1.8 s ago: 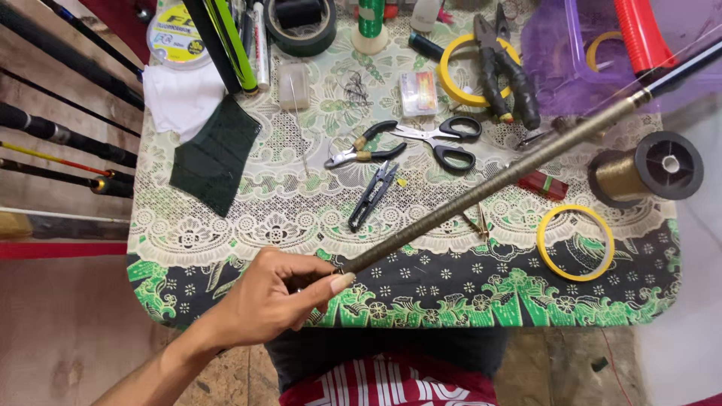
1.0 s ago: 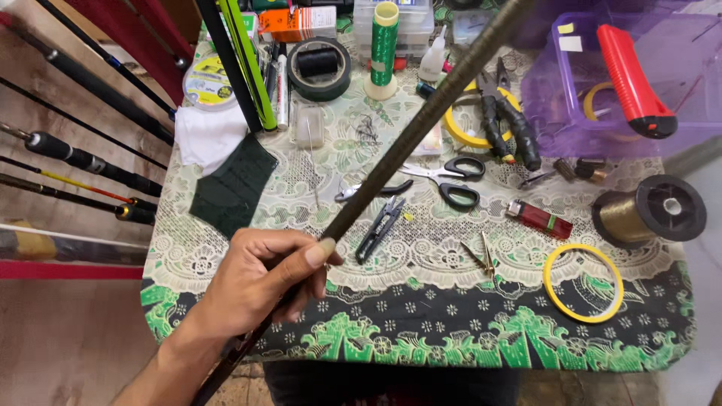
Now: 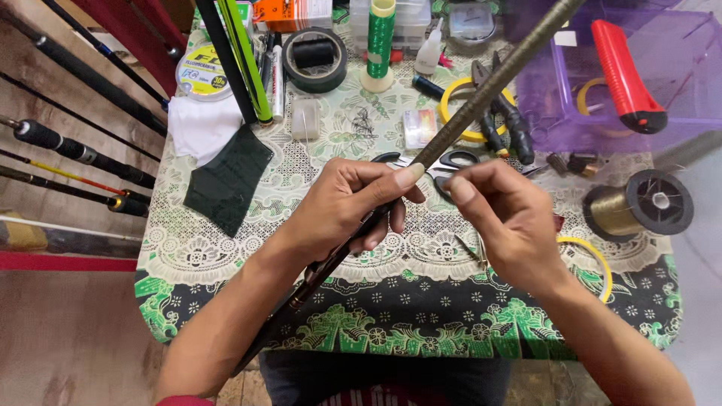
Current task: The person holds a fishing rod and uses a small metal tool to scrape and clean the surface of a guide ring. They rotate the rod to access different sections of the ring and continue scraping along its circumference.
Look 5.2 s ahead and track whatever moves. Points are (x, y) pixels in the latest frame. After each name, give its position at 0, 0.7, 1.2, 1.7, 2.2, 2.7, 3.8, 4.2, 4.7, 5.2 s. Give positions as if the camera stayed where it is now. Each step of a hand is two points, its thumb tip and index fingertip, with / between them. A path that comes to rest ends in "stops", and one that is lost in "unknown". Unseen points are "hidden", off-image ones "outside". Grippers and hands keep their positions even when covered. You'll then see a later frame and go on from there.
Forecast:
dark fishing rod with olive thread wrapping: (435, 148) (424, 159) (439, 171) (416, 161) (409, 165) (411, 169) (407, 169) (405, 171) (413, 173) (415, 167)
left hand: (414, 175)/(420, 209) (400, 182)/(414, 214) (415, 194)/(423, 227) (397, 182)/(413, 212) (392, 185)/(408, 214) (392, 184)/(408, 216) (401, 214)/(377, 197) (397, 216)/(377, 197) (389, 204)/(406, 207) (396, 205)/(420, 199)
right hand: (462, 186)/(450, 189) (451, 231)/(448, 230) (466, 221)/(419, 170) (454, 218)/(438, 224) (469, 237)/(459, 238) (465, 257)/(458, 255) (466, 232)/(463, 230) (468, 230)/(468, 228) (474, 230)/(473, 225) (477, 233)/(475, 228)

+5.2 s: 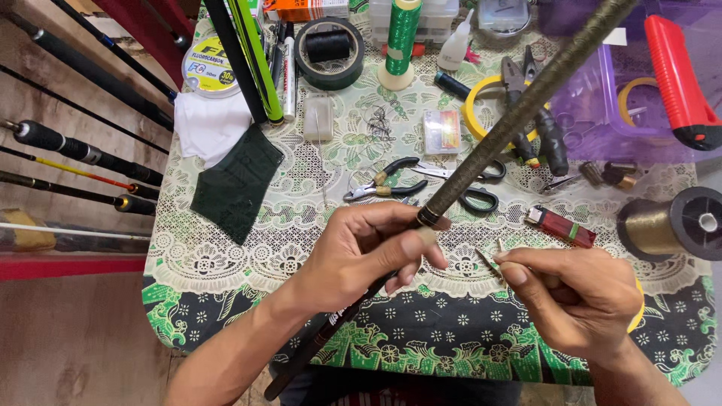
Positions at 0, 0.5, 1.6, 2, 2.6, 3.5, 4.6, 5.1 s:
dark fishing rod with olive thread wrapping: (444, 197) (445, 199) (452, 205) (460, 214) (470, 223) (471, 222) (463, 222) (455, 217)
left hand: (423, 242)/(448, 231) (431, 251)/(416, 230) (437, 258)/(437, 216) (438, 261)/(435, 241) (431, 255)/(449, 251) (437, 253)/(455, 264) (438, 265)/(436, 246) (439, 260)/(432, 235)
right hand: (509, 265)/(505, 258) (511, 265)/(509, 255) (503, 276)/(503, 268) (504, 273)/(503, 265) (505, 274)/(506, 264) (508, 289)/(499, 263) (508, 277)/(506, 265) (511, 280)/(511, 270)

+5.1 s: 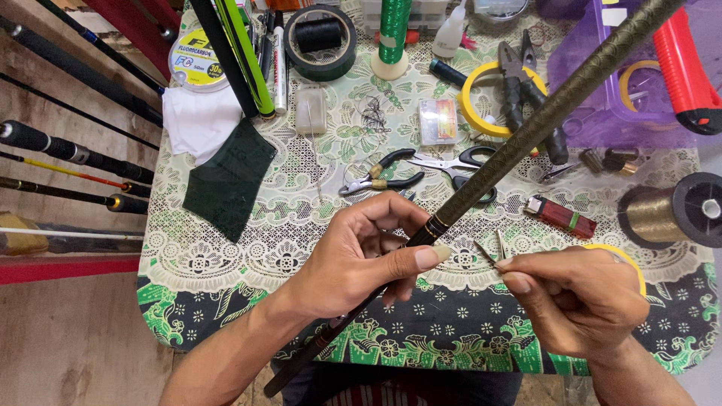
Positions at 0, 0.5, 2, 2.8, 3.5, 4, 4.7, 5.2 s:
dark fishing rod with olive thread wrapping: (451, 211) (457, 216) (453, 206) (458, 212) (460, 204) (459, 209) (468, 215) (465, 211)
left hand: (435, 256)/(427, 230) (433, 263)/(431, 240) (428, 250)/(428, 234) (426, 248)/(440, 248) (426, 238)/(443, 237) (437, 257)/(432, 234) (435, 251)/(445, 253) (431, 243)/(447, 247)
right hand: (510, 274)/(510, 264) (500, 268)/(503, 256) (503, 262)/(502, 249) (502, 261)/(500, 252) (509, 277)/(498, 254) (502, 266)/(498, 253) stops

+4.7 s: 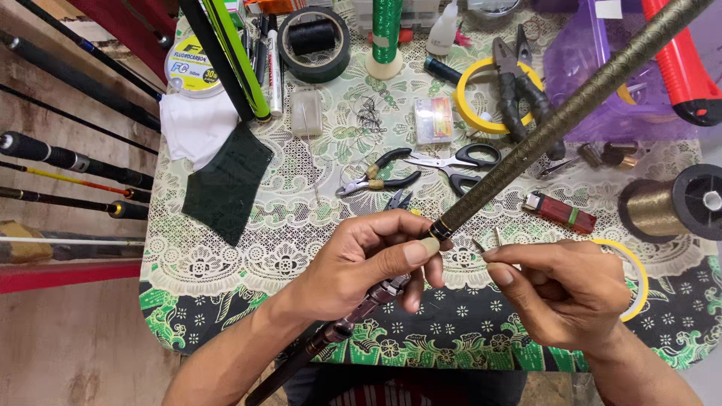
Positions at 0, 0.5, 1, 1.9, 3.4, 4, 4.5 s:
left hand: (425, 252)/(437, 253) (421, 244)/(438, 247) (425, 245)/(443, 255) (435, 265)/(431, 236) (429, 262)/(441, 252) (437, 268)/(424, 238) (424, 253)/(434, 243)
right hand: (496, 262)/(494, 252) (498, 264)/(497, 253) (500, 266)/(498, 255) (496, 266)/(494, 254) (508, 271)/(498, 256) (497, 265)/(498, 252) (508, 272)/(497, 258)

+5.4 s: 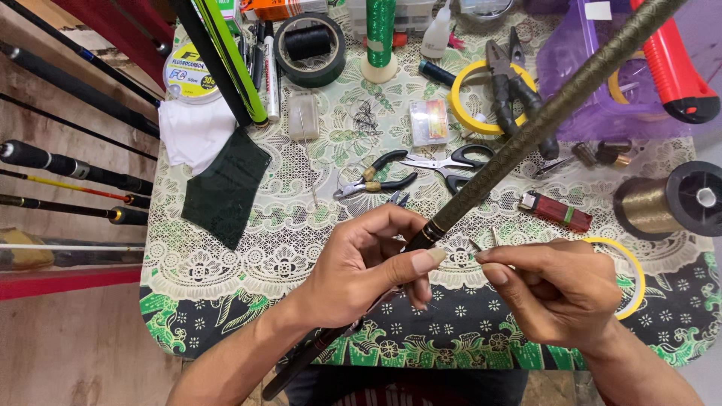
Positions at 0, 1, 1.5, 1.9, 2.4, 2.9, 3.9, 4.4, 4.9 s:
dark fishing rod with olive thread wrapping: (450, 213) (460, 220) (466, 226) (468, 227) (469, 231) (460, 215) (419, 180) (421, 173) (437, 180)
left hand: (432, 263)/(431, 243) (444, 278)/(444, 235) (437, 267)/(449, 262) (438, 264)/(453, 269) (438, 248)/(455, 287) (434, 244)/(445, 272) (398, 208)/(415, 246) (397, 199)/(415, 235) (412, 202)/(429, 239)
right hand: (490, 264)/(488, 251) (488, 270)/(485, 259) (486, 270)/(482, 261) (486, 270)/(483, 261) (478, 274)/(475, 265) (476, 262)/(468, 253) (472, 240)/(500, 198) (483, 227)/(481, 231) (483, 251)/(451, 242)

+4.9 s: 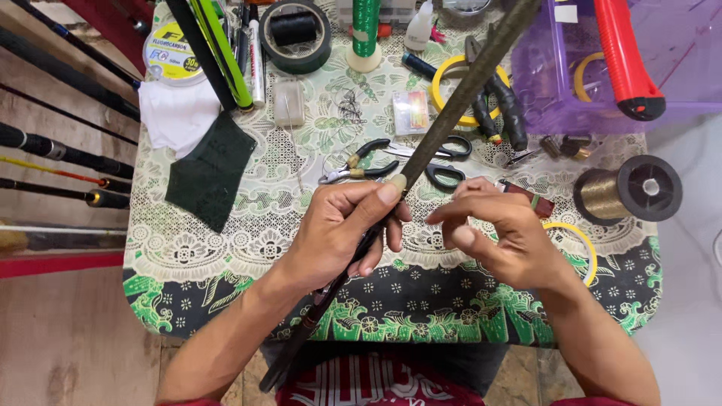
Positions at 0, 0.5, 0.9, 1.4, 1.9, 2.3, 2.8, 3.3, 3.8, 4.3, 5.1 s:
dark fishing rod with olive thread wrapping: (416, 165) (434, 146) (461, 114) (497, 58) (516, 72) (508, 73) (515, 93) (498, 118) (498, 109) (509, 88) (503, 94)
left hand: (394, 184)/(409, 218) (416, 176)/(423, 212) (438, 152)/(462, 170) (468, 101)/(468, 163) (483, 104)/(490, 161) (473, 104)/(470, 160) (471, 120)/(457, 190) (488, 202)/(471, 143) (485, 171)/(460, 152) (472, 128)/(495, 144) (482, 153)/(463, 135)
right hand: (455, 229)/(428, 221) (462, 276)/(431, 273) (502, 168)/(420, 162) (515, 116)/(492, 103) (572, 95)/(547, 105) (560, 95)/(552, 91) (525, 149)/(535, 56) (529, 159)/(534, 69) (552, 163)/(556, 84) (563, 164)/(563, 79) (563, 161)/(565, 80)

